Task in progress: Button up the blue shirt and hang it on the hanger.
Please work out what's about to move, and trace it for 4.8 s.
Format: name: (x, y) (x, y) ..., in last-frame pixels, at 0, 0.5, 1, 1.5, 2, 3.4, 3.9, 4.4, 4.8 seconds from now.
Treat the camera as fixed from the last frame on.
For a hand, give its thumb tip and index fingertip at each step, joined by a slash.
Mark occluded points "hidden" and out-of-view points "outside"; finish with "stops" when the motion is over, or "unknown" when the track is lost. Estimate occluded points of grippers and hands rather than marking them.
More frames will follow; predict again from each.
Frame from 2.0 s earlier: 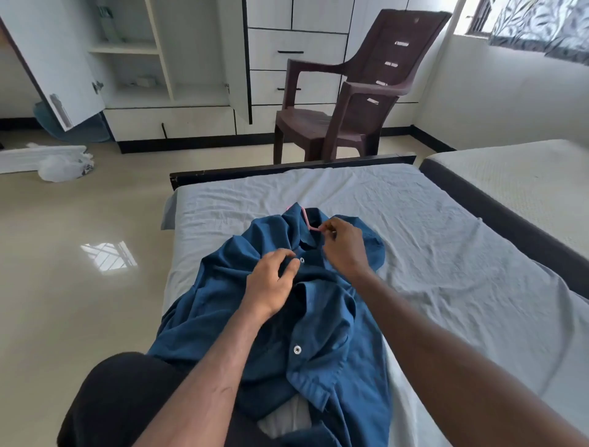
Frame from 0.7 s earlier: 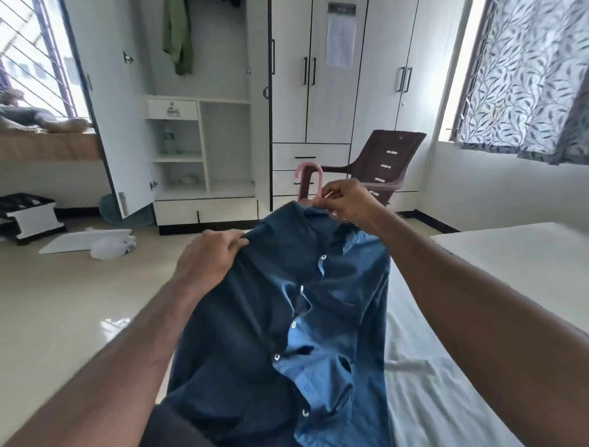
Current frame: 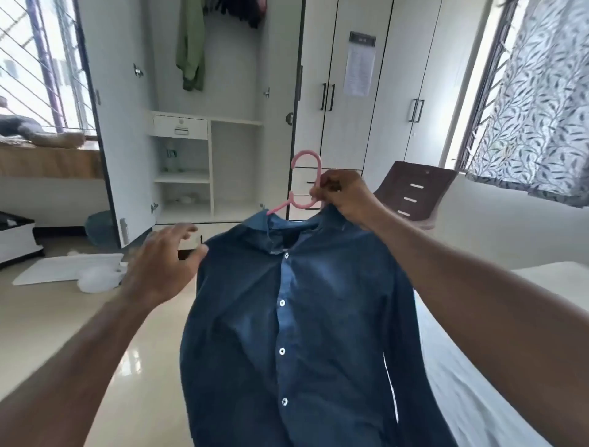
blue button-up shirt: (294, 336) (292, 131) outside outside outside outside outside outside outside
pink plastic hanger: (306, 201) (303, 22) outside outside outside outside outside outside outside
left hand: (207, 244)/(199, 232) (274, 36)/(266, 55) outside outside outside outside outside outside outside
right hand: (311, 193)/(315, 193) (312, 13)/(316, 13) outside outside outside outside outside outside outside

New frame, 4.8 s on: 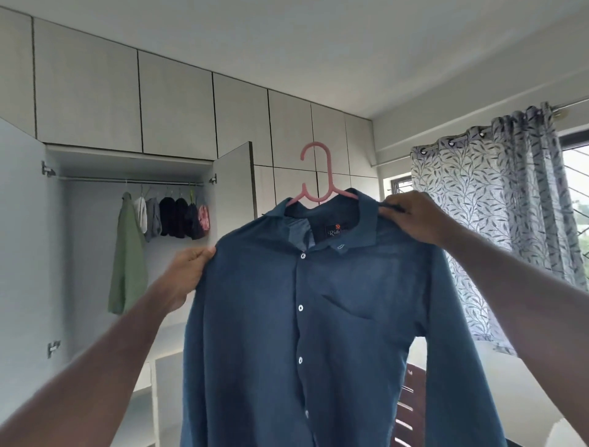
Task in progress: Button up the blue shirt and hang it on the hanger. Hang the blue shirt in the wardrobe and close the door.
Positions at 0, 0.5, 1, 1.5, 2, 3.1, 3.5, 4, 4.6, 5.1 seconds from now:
blue button-up shirt: (308, 332) (295, 346) (283, 348) (282, 350) (261, 332) (147, 339) (152, 308) (160, 276) (144, 271) (133, 266)
pink plastic hanger: (318, 196) (296, 208) (301, 217) (291, 221) (268, 202) (190, 201) (176, 204) (176, 208) (155, 204) (140, 210)
left hand: (213, 247)/(222, 263) (235, 237)/(239, 245) (240, 242)/(238, 239) (234, 242)/(237, 247) (201, 221)/(209, 220) (104, 234)/(101, 243) (107, 235)/(100, 242) (110, 218)/(115, 227) (102, 235)/(104, 236) (108, 230)/(105, 233)
right hand: (379, 210)/(385, 220) (353, 220)/(351, 224) (344, 236)/(334, 234) (322, 221)/(309, 214) (343, 212)/(346, 224) (285, 246)/(273, 231) (236, 224)/(238, 226) (212, 230)/(215, 232) (192, 216)/(197, 224) (176, 219)/(180, 225)

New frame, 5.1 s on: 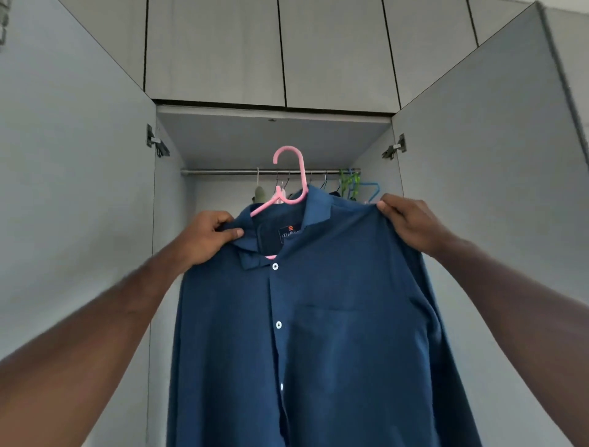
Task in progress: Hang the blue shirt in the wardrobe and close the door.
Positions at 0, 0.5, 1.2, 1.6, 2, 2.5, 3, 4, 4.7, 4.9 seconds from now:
blue button-up shirt: (304, 332) (286, 294) (255, 270) (246, 261) (242, 259) (237, 263) (230, 285) (246, 299) stops
pink plastic hanger: (291, 197) (271, 200) (245, 182) (246, 170) (242, 171) (239, 180) (239, 179) (239, 179) hidden hidden
left hand: (240, 231)/(235, 239) (236, 225)/(233, 232) (215, 220)/(208, 219) (218, 223)/(212, 220) (219, 223)/(213, 219) (219, 233)/(214, 228) (221, 250)/(213, 254) (325, 326)/(320, 334) (509, 390)/(504, 399) (518, 406)/(513, 415)
right hand: (380, 203)/(388, 217) (346, 207)/(349, 224) (286, 191)/(295, 203) (261, 186)/(266, 187) (254, 188)/(255, 186) (240, 202)/(239, 200) (227, 251)/(238, 242) (337, 325)/(338, 312) outside outside

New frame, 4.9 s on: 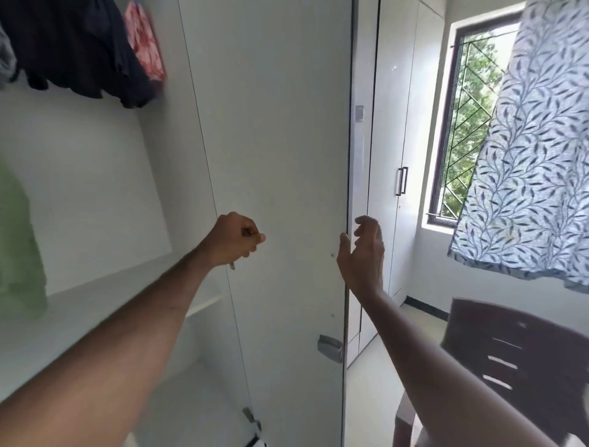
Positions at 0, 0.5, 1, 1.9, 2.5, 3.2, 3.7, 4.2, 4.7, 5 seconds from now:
white wardrobe door with keyhole: (281, 207) (274, 232) (198, 282) (141, 248) (143, 246) (149, 239) stops
left hand: (261, 237)/(255, 245) (235, 273)/(228, 281) (132, 333)/(120, 348) (14, 334)/outside outside outside unknown
right hand: (345, 238)/(353, 225) (334, 260)/(336, 259) (201, 336)/(207, 313) (61, 298)/(79, 302) (61, 300)/(81, 302) outside outside outside (70, 326)/(49, 330) (72, 321)/(71, 310)

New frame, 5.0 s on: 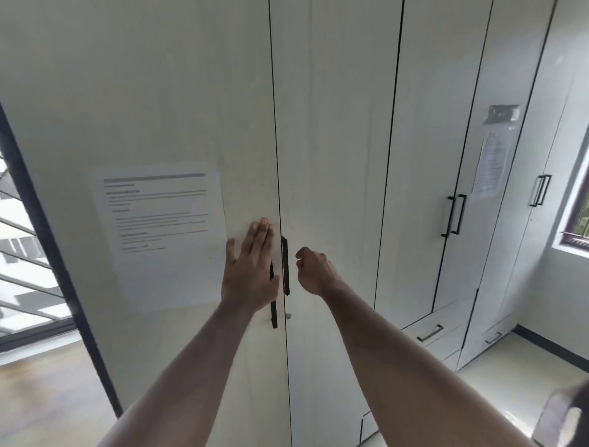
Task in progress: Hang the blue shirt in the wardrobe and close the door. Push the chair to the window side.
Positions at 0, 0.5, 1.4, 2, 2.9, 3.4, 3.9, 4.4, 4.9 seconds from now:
white wardrobe door with keyhole: (331, 212) (331, 208) (332, 206) (332, 211) (356, 280) (356, 280) hidden hidden hidden
white wardrobe door with paper notice: (166, 212) (144, 224) (132, 235) (126, 234) hidden hidden hidden hidden hidden
maroon plastic armchair: (566, 422) (566, 422) (566, 422) (566, 422) (566, 422) (566, 422) (566, 422) outside outside
left hand: (275, 275)/(265, 229) (271, 272)/(264, 229) (271, 271)/(258, 220) (273, 261)/(258, 218) (500, 361)/(495, 358) outside outside outside/(550, 430) (540, 397)/(547, 383)
right hand: (305, 265)/(298, 258) (290, 255)/(287, 255) (287, 249)/(288, 256) (286, 250)/(289, 256) (562, 399)/(566, 401) outside outside outside outside

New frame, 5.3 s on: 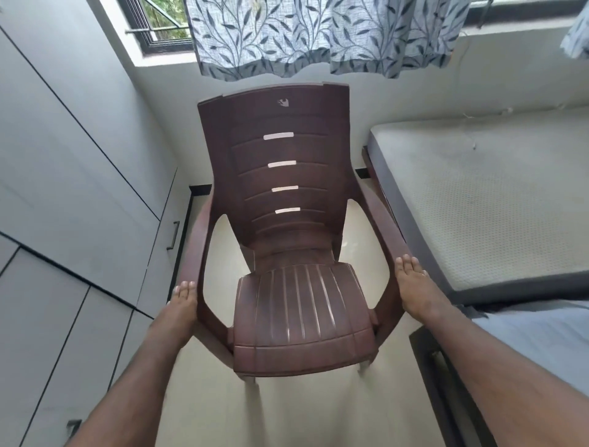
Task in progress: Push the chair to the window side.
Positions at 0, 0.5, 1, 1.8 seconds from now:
maroon plastic armchair: (291, 240) (276, 186) (263, 145) (262, 140)
left hand: (181, 312)/(183, 277) (183, 230)/(187, 205) (187, 173)/(187, 157) (196, 160)/(190, 143)
right hand: (419, 287)/(404, 253) (368, 213)/(363, 186) (335, 159)/(332, 140) (323, 151)/(323, 129)

